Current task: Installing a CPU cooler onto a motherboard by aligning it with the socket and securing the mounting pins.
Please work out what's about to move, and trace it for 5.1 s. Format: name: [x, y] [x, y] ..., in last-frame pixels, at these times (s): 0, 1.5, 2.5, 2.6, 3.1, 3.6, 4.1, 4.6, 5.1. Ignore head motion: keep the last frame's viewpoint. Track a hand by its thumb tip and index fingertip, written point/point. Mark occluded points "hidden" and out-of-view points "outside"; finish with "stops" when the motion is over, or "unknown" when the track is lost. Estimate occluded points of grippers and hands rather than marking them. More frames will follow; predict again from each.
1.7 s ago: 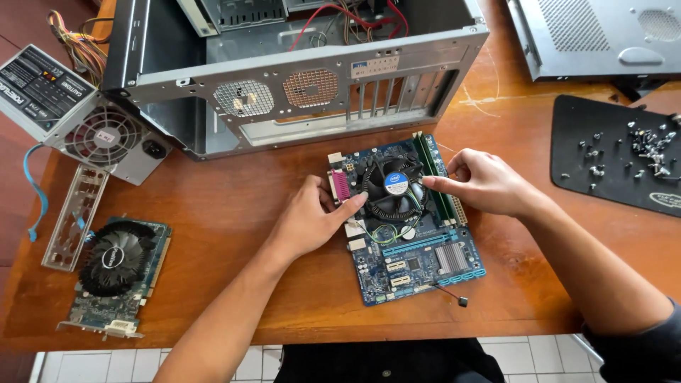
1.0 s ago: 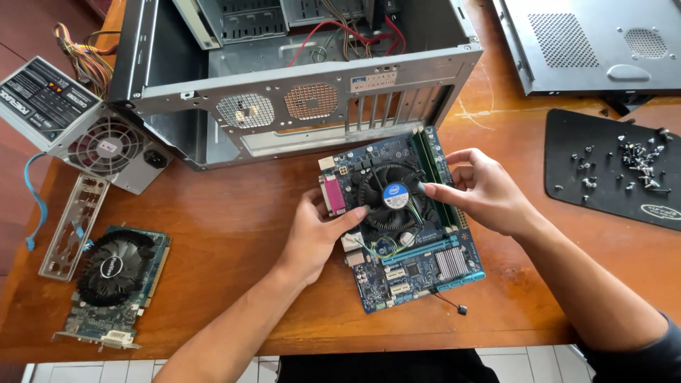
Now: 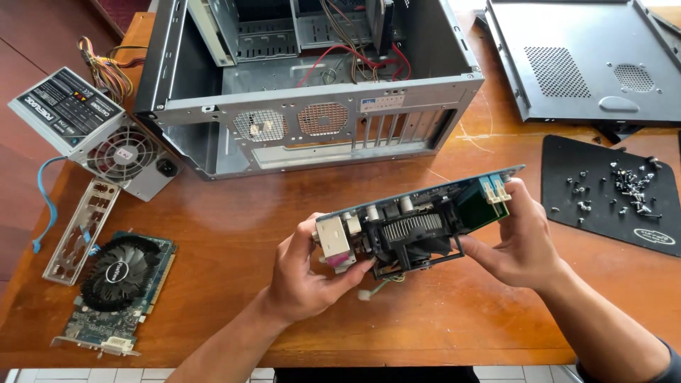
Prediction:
blue motherboard with CPU cooler: [410, 227] [390, 236] [401, 238] [400, 236] [396, 227] [394, 226] [394, 224] [389, 221] [393, 231]
left hand: [369, 264]/[335, 231] [362, 221]/[341, 199] [367, 230]/[358, 209] [363, 228]/[354, 212] [366, 229]/[354, 209] [362, 223]/[352, 205] [359, 226]/[350, 211] [354, 229]/[344, 209] [358, 234]/[347, 205]
right hand: [458, 239]/[485, 204] [422, 208]/[421, 193] [425, 190]/[424, 196] [425, 188]/[425, 194] [427, 185]/[425, 190] [423, 187]/[426, 187] [422, 187]/[428, 182] [434, 184]/[433, 179] [468, 186]/[452, 170]

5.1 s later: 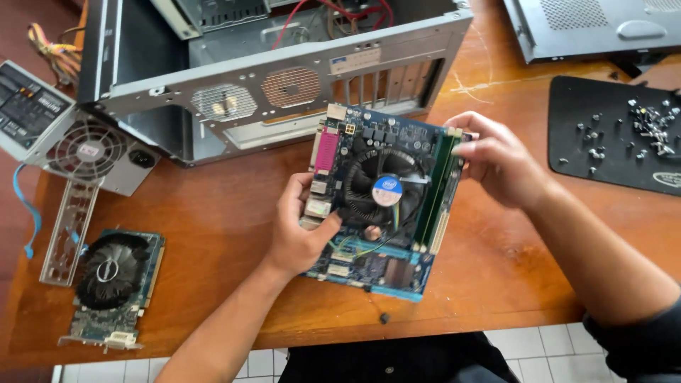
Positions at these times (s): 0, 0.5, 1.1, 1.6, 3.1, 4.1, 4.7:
blue motherboard with CPU cooler: [383, 203] [370, 236] stops
left hand: [344, 211]/[330, 181] [341, 221]/[340, 197] [343, 221]/[339, 195] [337, 221]/[339, 197] stops
right hand: [463, 146]/[445, 129] [419, 212]/[411, 212] [424, 208]/[420, 211] [425, 211]/[409, 209] [428, 211]/[414, 210] [427, 211]/[408, 207] [427, 210]/[406, 203]

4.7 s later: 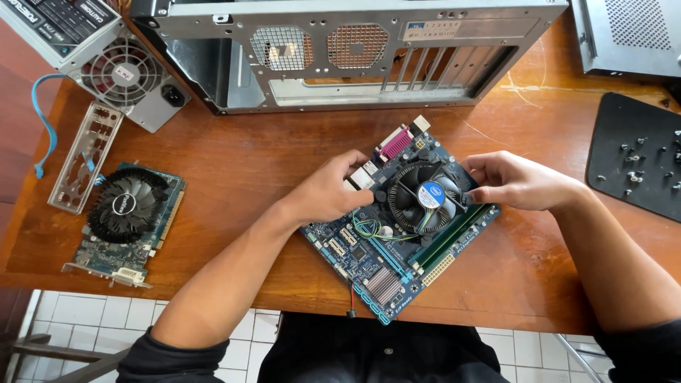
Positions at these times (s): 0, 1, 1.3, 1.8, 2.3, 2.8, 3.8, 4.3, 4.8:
blue motherboard with CPU cooler: [401, 219] [529, 307] [468, 268] [489, 256] [412, 219] [415, 222] [417, 227] [422, 227] [422, 220]
left hand: [374, 196]/[379, 172] [430, 334]/[434, 282] [408, 359]/[440, 334] [408, 264]/[417, 218] [383, 194]/[386, 174] [390, 183]/[384, 183] [384, 196]/[385, 181] [389, 192]/[391, 184] [389, 190]/[392, 173]
right hand: [468, 200]/[441, 190] [632, 291]/[628, 250] [635, 284]/[598, 234] [579, 267]/[567, 225] [479, 189]/[464, 183] [479, 190]/[464, 184] [479, 179]/[461, 180] [494, 163]/[472, 165] [497, 163]/[475, 160]

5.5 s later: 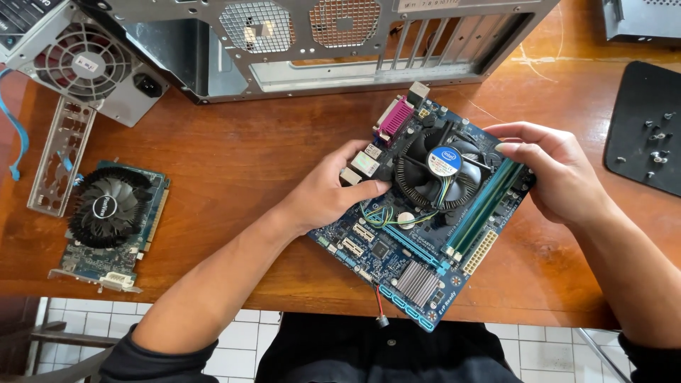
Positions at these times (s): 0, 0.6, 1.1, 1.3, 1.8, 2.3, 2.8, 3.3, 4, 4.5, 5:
blue motherboard with CPU cooler: [420, 206] [418, 203] [418, 208] [409, 221] [409, 224] [408, 224] [414, 219] [415, 216] [418, 215] [417, 214] [423, 211]
left hand: [385, 187]/[387, 151] [383, 183]/[384, 152] [392, 198]/[384, 161] [387, 200]/[379, 170] [384, 196]/[375, 176] [379, 199]/[377, 175] [381, 197]/[376, 176] [378, 194]/[378, 172] [381, 201]/[383, 167] [379, 203]/[383, 169] [380, 202]/[381, 161]
right hand: [504, 146]/[482, 136] [492, 154]/[475, 141] [496, 140]/[501, 103] [421, 199]/[456, 74] [389, 207]/[367, 143] [403, 188]/[376, 128] [496, 175]/[481, 177] [482, 184]/[472, 177] [492, 186]/[467, 169] [489, 186]/[465, 168] [492, 191]/[475, 169]

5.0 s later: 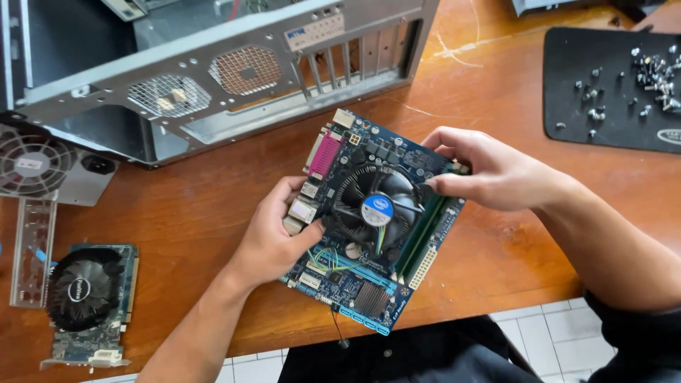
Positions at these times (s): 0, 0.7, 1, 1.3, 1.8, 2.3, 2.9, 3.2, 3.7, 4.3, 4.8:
blue motherboard with CPU cooler: [371, 222] [359, 202] [356, 180] [369, 188] [392, 236] [389, 250] [399, 280] [439, 338] [445, 354] [440, 329] [394, 233]
left hand: [326, 224]/[322, 184] [311, 191]/[306, 186] [316, 188]/[303, 169] [326, 204]/[310, 175] [323, 263]/[331, 236] [330, 247]/[317, 234] [322, 310]/[292, 284] outside/[275, 364] outside outside [315, 276]/[272, 250]
right hand: [430, 188]/[412, 170] [450, 90]/[407, 119] [404, 164]/[391, 129] [406, 187]/[405, 126] [426, 209]/[404, 159] [443, 257]/[451, 175] [467, 313]/[515, 221] [495, 319]/[473, 269] [512, 294]/[491, 257] [496, 278]/[476, 247] [440, 257]/[452, 203]

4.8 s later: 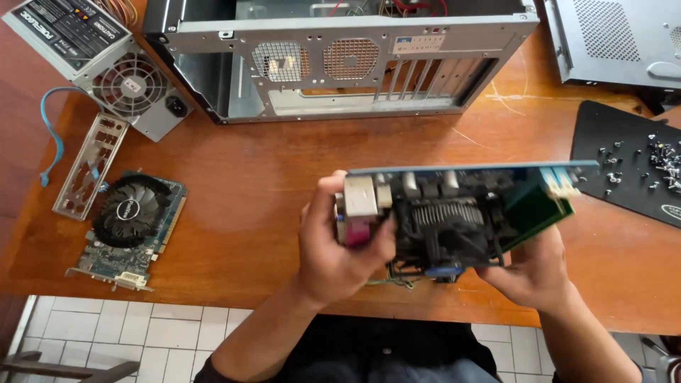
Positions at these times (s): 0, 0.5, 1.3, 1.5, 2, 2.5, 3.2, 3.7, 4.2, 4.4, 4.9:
blue motherboard with CPU cooler: [452, 218] [437, 214] [390, 207] [385, 215] [466, 291] [443, 277] [430, 243] [433, 241] [447, 250] [450, 254] [455, 256]
left hand: [395, 226]/[363, 197] [388, 224]/[356, 202] [329, 229]/[289, 199] [326, 240]/[282, 208] [369, 382]/[351, 334] [343, 303]/[340, 248] [401, 171]/[394, 135] [440, 203]/[424, 176] [456, 231]/[433, 216] [447, 223]/[430, 211] [459, 220]/[441, 214]
right hand: [472, 258]/[495, 212] [463, 252]/[475, 218] [453, 246]/[481, 218] [455, 254]/[483, 224] [547, 299]/[552, 281] [540, 282]/[535, 251] [459, 212]/[431, 190] [436, 204]/[434, 187] [450, 210]/[442, 191] [453, 213]/[449, 197] [453, 216]/[447, 198]

